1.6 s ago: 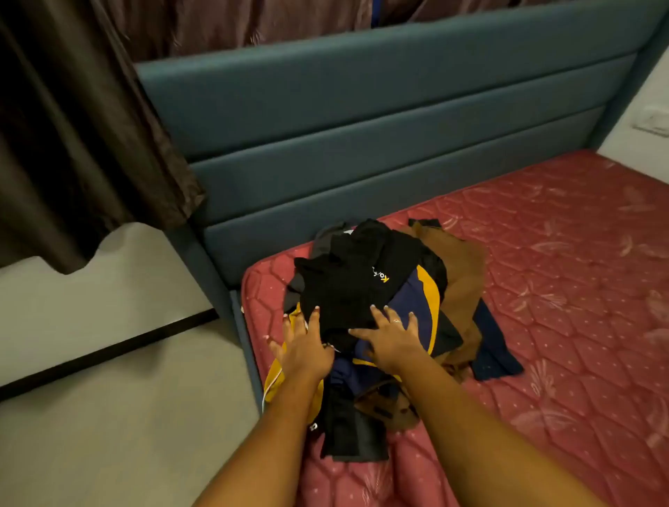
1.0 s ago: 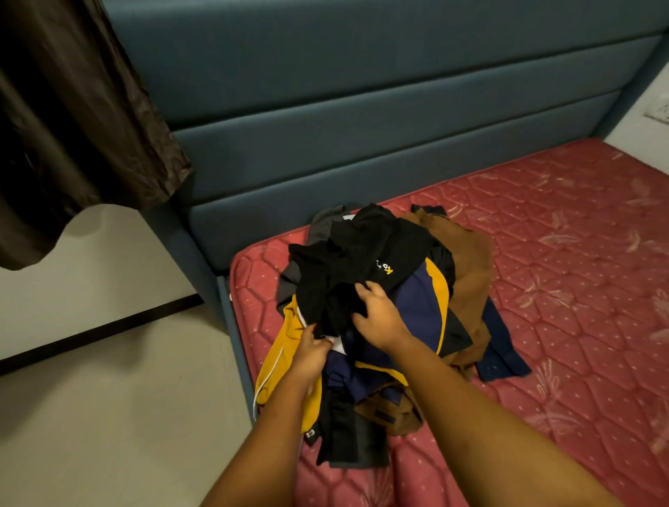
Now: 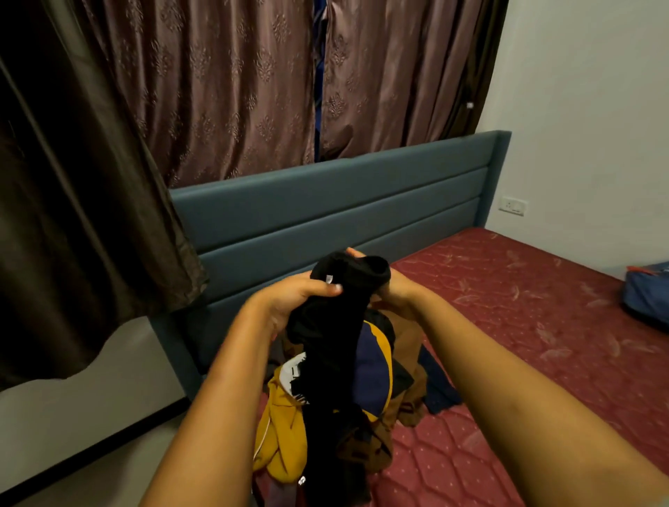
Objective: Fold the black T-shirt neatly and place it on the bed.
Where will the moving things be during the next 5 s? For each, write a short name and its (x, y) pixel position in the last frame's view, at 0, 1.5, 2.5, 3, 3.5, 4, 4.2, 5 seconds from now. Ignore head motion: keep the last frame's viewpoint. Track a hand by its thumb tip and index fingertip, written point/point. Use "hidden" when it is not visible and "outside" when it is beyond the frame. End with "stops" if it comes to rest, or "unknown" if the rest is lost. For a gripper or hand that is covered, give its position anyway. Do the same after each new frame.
black T-shirt: (334, 335) outside outside outside outside outside outside outside
left hand: (346, 298)/(356, 283) outside outside outside outside outside outside outside
right hand: (361, 281)/(347, 260) outside outside (576, 443)/(563, 437) outside outside outside/(491, 506) outside/(555, 498)

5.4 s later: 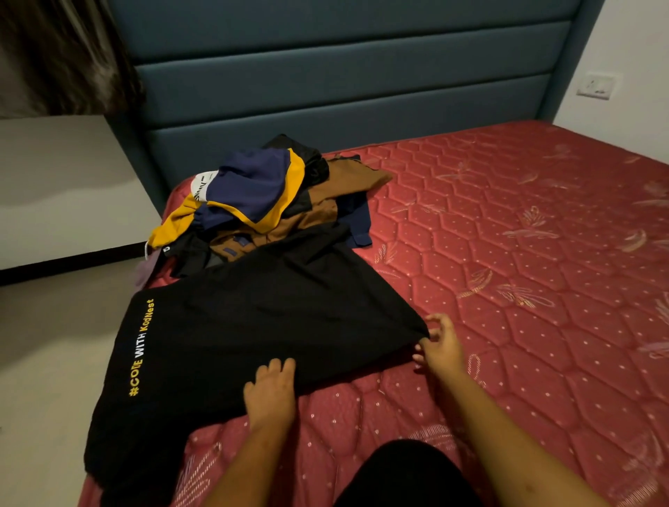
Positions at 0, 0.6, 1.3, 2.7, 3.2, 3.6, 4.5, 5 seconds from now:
black T-shirt: (256, 329) (260, 350) (256, 314) (259, 341) (245, 325) (256, 326) (249, 332) (256, 327)
left hand: (285, 384)/(290, 356) (235, 424)/(245, 415) (261, 334)/(253, 311) (169, 456)/(159, 434) (117, 340)/(108, 317) (151, 391)/(153, 366) (207, 401)/(221, 359) (223, 384)/(237, 345)
right hand: (428, 343)/(418, 322) (442, 394)/(430, 390) (396, 315)/(401, 300) (219, 427)/(202, 387) (179, 324)/(168, 304) (177, 402)/(177, 357) (368, 359)/(339, 328) (401, 354)/(373, 326)

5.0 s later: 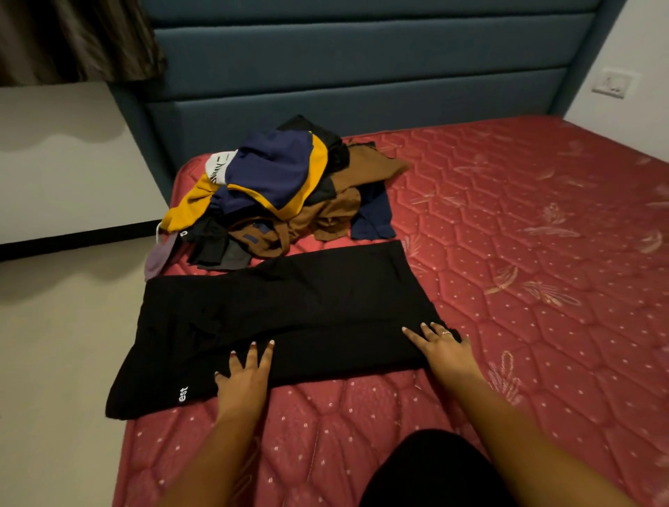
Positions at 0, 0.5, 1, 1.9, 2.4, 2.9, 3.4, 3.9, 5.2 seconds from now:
black T-shirt: (287, 319) (306, 352) (342, 370) (335, 368) (344, 364) (333, 368) (346, 366) (330, 382) (333, 387)
left hand: (254, 377)/(267, 337) (274, 470)/(304, 405) (302, 463)/(298, 409) (154, 447)/(173, 434) (236, 432)/(232, 392) (261, 360)/(250, 332) (316, 303)/(315, 301) (306, 345)/(312, 331) (292, 350)/(282, 337)
right hand: (435, 349)/(406, 321) (496, 370)/(466, 338) (443, 354)/(427, 343) (276, 348)/(266, 327) (259, 356)/(252, 337) (353, 307)/(338, 278) (392, 287)/(382, 276) (458, 319)/(454, 314) (412, 321)/(403, 301)

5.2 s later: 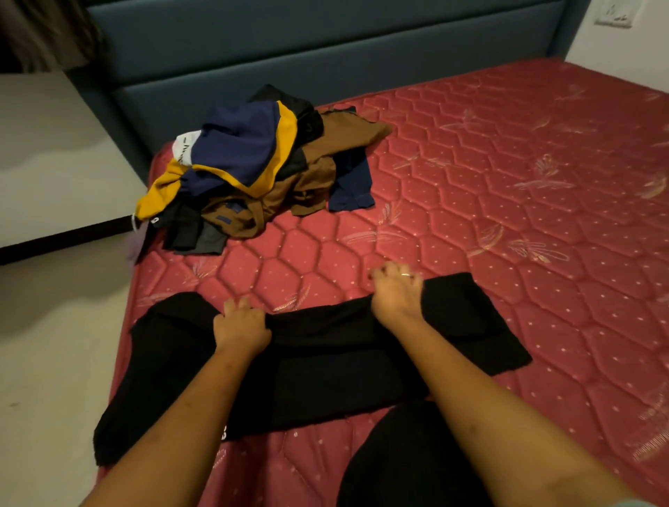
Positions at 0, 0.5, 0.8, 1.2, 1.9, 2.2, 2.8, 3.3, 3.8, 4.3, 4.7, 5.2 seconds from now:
black T-shirt: (308, 361) (314, 361) (293, 361) (300, 362) (290, 370) (309, 360) (312, 365) (304, 363) (309, 366) (294, 369) (304, 364) (306, 364)
left hand: (265, 328)/(256, 316) (225, 357)/(207, 332) (231, 360)/(219, 333) (205, 352)/(201, 337) (179, 360)/(187, 351) (135, 369)/(172, 362) (159, 404)/(161, 409) (153, 316)/(149, 314) (159, 321)/(125, 321) (335, 321)/(327, 298) (332, 303)/(328, 291) (324, 309)/(321, 306)
right hand: (385, 289)/(377, 270) (255, 309)/(268, 311) (245, 278)/(223, 263) (228, 305)/(217, 286) (264, 310)/(238, 286) (256, 380)/(216, 394) (216, 412)/(192, 385) (231, 336)/(224, 308) (358, 289)/(361, 269) (461, 287)/(482, 285) (456, 256)/(455, 254) (439, 259)/(443, 252)

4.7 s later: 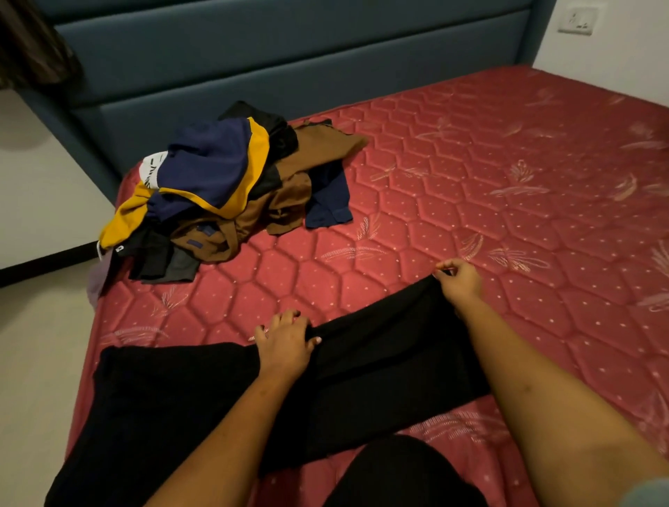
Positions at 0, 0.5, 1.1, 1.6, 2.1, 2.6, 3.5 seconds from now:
black T-shirt: (282, 397) (284, 398) (284, 387) (288, 389) (271, 389) (231, 413) (196, 413)
left hand: (310, 329)/(306, 316) (302, 335)/(299, 332) (334, 325)/(328, 312) (380, 347)/(368, 315) (332, 399)/(321, 367) (121, 444)/(128, 425) (90, 429)/(87, 390)
right hand: (435, 271)/(435, 268) (419, 273)/(423, 266) (445, 279)/(434, 262) (406, 307)/(414, 286) (447, 315)/(466, 316) (268, 311)/(260, 303) (149, 426)/(171, 402)

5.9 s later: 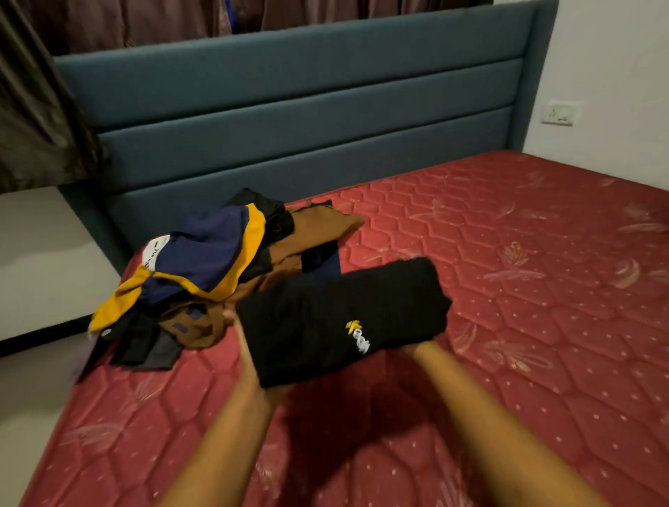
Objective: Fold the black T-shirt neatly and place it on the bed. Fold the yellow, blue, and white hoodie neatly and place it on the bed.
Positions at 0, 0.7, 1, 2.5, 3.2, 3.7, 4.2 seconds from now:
black T-shirt: (343, 319) (434, 284) stops
yellow, blue and white hoodie: (199, 256) (199, 256) (199, 256) (116, 280) outside (120, 401) (108, 393)
left hand: (278, 307)/(242, 321) (376, 412)/(353, 367) (293, 437)/(267, 386) (83, 466)/(88, 445) outside outside outside
right hand: (412, 258)/(404, 261) (447, 346)/(454, 324) (393, 383)/(404, 354) (61, 332)/(73, 332) unknown

